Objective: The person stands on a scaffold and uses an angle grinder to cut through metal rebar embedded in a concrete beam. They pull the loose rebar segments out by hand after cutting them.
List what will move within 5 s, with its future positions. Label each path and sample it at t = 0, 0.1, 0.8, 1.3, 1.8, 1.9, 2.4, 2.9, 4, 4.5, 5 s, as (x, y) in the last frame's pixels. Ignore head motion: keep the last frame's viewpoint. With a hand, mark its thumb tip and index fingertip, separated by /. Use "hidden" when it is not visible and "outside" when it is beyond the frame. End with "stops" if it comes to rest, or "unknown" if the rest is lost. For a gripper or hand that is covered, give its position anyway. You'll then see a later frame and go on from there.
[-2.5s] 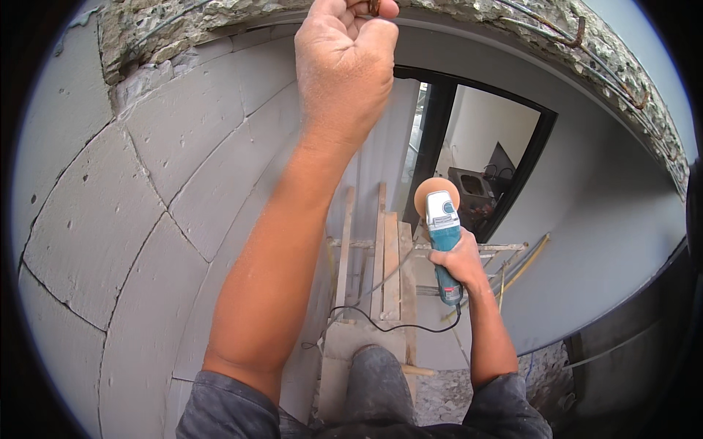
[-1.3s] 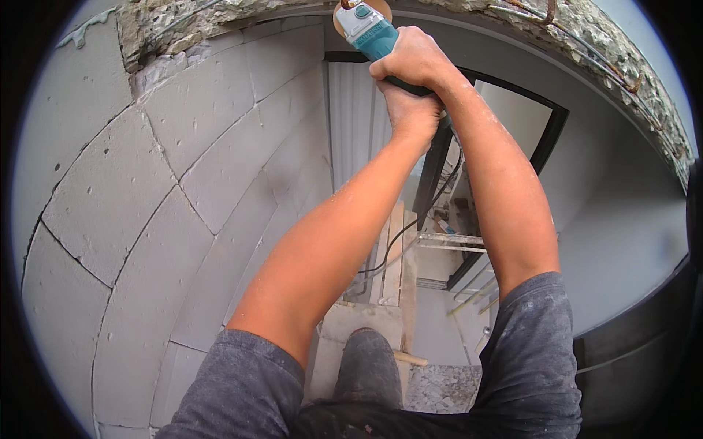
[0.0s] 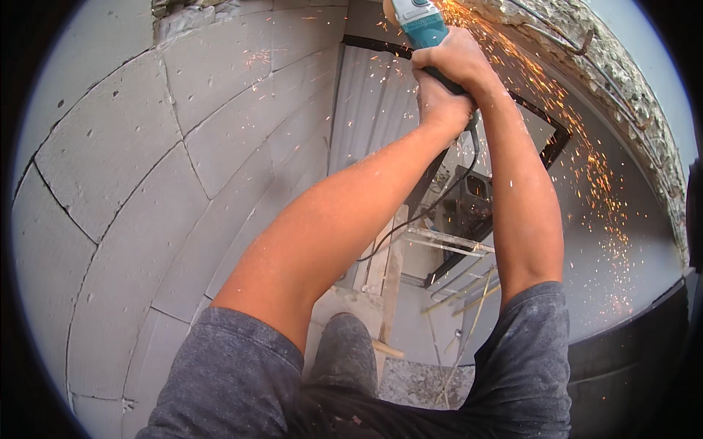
teal angle grinder: (426, 31) (427, 31) (478, 192) (480, 299) (489, 310) (494, 320) (492, 323) (476, 324) (488, 334) (487, 342) (489, 351)
short rebar piece with rusty stub: hidden hidden outside outside outside outside (410, 0) outside (415, 9) outside outside
left hand: (485, 91)/(436, 65) (484, 92)/(436, 64) (432, 39)/(392, 27) outside outside/(400, 9) outside/(403, 10) (406, 8)/(393, 25) outside/(401, 6) (402, 25)/(404, 26) outside outside
right hand: (418, 61)/(434, 55) (417, 62)/(435, 56) (461, 201)/(469, 192) (465, 301)/(474, 296) (474, 313)/(483, 309) (477, 322)/(486, 316) (478, 325)/(486, 321) (461, 328)/(469, 324) (475, 336)/(482, 332) (471, 341)/(480, 340) (473, 351)/(480, 350)

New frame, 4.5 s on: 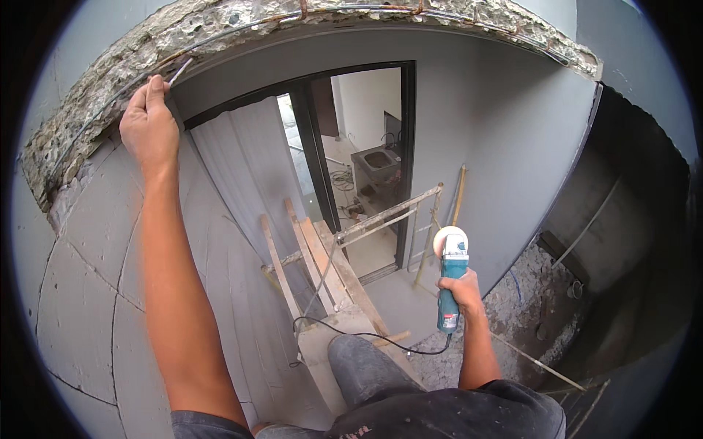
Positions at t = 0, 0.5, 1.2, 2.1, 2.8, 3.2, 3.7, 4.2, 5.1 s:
teal angle grinder: (454, 272) (463, 276) (467, 299) (353, 185) (409, 157) (438, 115) (391, 76) (396, 53) (401, 51)
long thin rebar rod: (170, 58) (170, 58) (170, 58) (170, 58) (170, 58) (174, 62) (181, 59) (178, 57) (186, 45)
left hand: (156, 75)/(163, 84) (162, 69)/(171, 79) (341, 296)/(338, 295) (365, 257)/(350, 244) (351, 184)/(305, 150) (250, 30)/(224, 42) (253, 28)/(235, 48) (259, 27)/(244, 48) (262, 25)/(245, 45)
right hand: (440, 282)/(447, 274) (449, 288)/(455, 282) (456, 305)/(458, 302) (337, 207)/(332, 194) (393, 157)/(389, 155) (425, 117)/(422, 106) (378, 90)/(373, 77) (383, 64)/(380, 52) (388, 62)/(385, 53)

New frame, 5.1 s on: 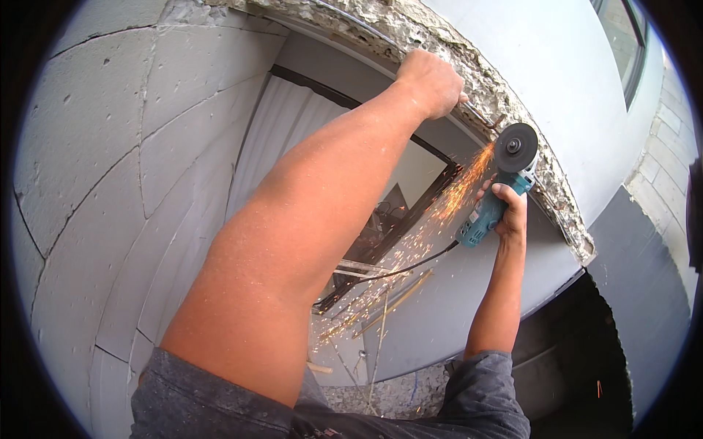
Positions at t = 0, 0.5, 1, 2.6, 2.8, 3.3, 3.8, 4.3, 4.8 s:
teal angle grinder: (505, 185) (506, 183) (503, 188) (504, 189) (500, 193) (502, 193) (501, 192) (498, 200) (484, 323)
left hand: (462, 100)/(437, 96) (462, 101)/(436, 97) (462, 102)/(436, 97) (462, 100)/(436, 95) (462, 101)/(436, 96) (463, 100)/(437, 95) (463, 100)/(438, 94) (463, 101)/(437, 96) (462, 82)/(439, 77)
right hand: (497, 187)/(494, 177) (498, 187)/(495, 176) (496, 191)/(493, 181) (496, 192)/(494, 183) (492, 196)/(491, 186) (494, 195)/(490, 188) (495, 195)/(490, 189) (489, 204)/(485, 197) (475, 323)/(479, 311)

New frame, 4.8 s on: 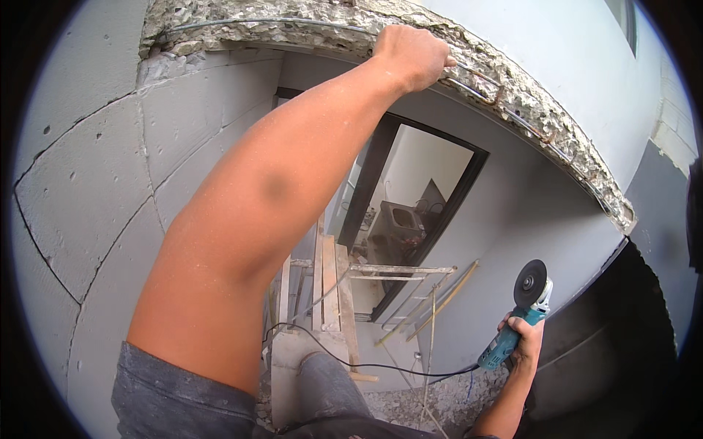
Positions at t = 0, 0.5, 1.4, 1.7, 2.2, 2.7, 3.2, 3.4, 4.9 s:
teal angle grinder: (523, 318) (491, 341) (476, 359) (480, 366) (475, 375) (466, 407) (469, 411) (468, 400) (393, 192)
long thin rebar rod: (341, 27) (330, 47) (302, 108) (280, 127) (276, 198) (371, 245) hidden hidden hidden
left hand: (449, 64)/(425, 65) outside (405, 209)/(369, 189) (334, 196)/(321, 189) (373, 274)/(352, 262) (376, 232)/(376, 247) (335, 384)/(329, 365) (285, 412)/(282, 390) (387, 249)/(379, 232)
right hand: (513, 320)/(517, 305) (477, 346)/(486, 333) (465, 354)/(468, 352) (471, 363)/(473, 363) (476, 372)/(474, 374) (467, 399)/(464, 399) (471, 402)/(467, 403) (468, 393)/(464, 394) (381, 193)/(383, 191)

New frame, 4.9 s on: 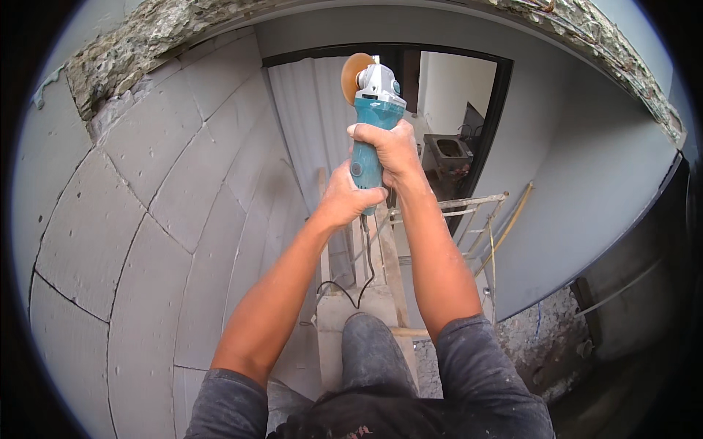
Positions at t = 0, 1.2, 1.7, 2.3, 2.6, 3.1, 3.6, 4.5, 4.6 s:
teal angle grinder: (373, 123) (396, 33) (397, 33) (396, 32) (437, 65) (329, 200) (264, 274) (246, 262) (248, 261)
short rebar piece with rusty stub: (544, 10) (544, 10) (544, 10) (544, 10) (544, 10) (544, 10) outside outside outside
left hand: (386, 191)/(376, 173) (423, 93)/(408, 77) (430, 92)/(413, 75) (426, 90)/(416, 79) (442, 129)/(430, 113) (353, 243)/(340, 226) (298, 313)/(285, 298) (287, 302)/(276, 287) (289, 302)/(278, 287)
right hand: (353, 129)/(360, 126) (377, 46)/(386, 42) (378, 45)/(388, 43) (378, 43)/(389, 40) (417, 67)/(426, 69) (371, 156)/(389, 145) outside (391, 11)/(402, 19) outside/(407, 8)

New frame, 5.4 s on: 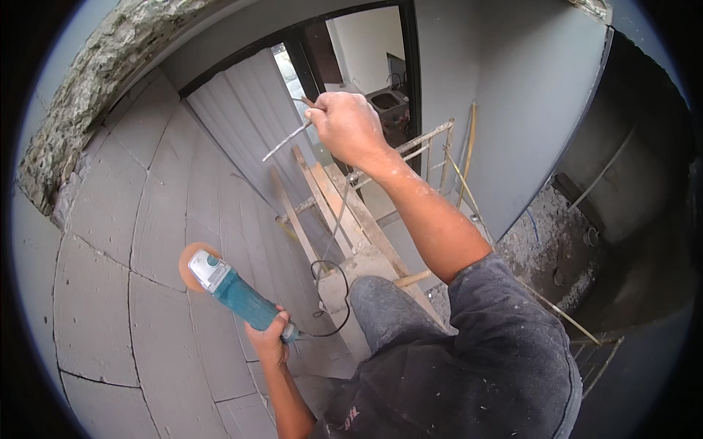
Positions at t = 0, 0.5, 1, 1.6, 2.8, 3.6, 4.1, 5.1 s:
teal angle grinder: (235, 293) (256, 289) (316, 185) (344, 47) outside outside outside (213, 244)
short rebar piece with rusty stub: (294, 133) (469, 264) hidden hidden hidden hidden hidden hidden
left hand: (281, 314)/(267, 305) (297, 314)/(283, 306) (341, 234)/(328, 218) (350, 103)/(336, 90) (359, 37)/(346, 28) (361, 36)/(349, 28) (361, 35)/(350, 28) (256, 271)/(241, 262)
right hand: (306, 117)/(318, 122) (465, 251)/(479, 253) (299, 193)/(302, 184) (324, 52)/(330, 56) outside/(337, 5) outside/(336, 1) outside outside

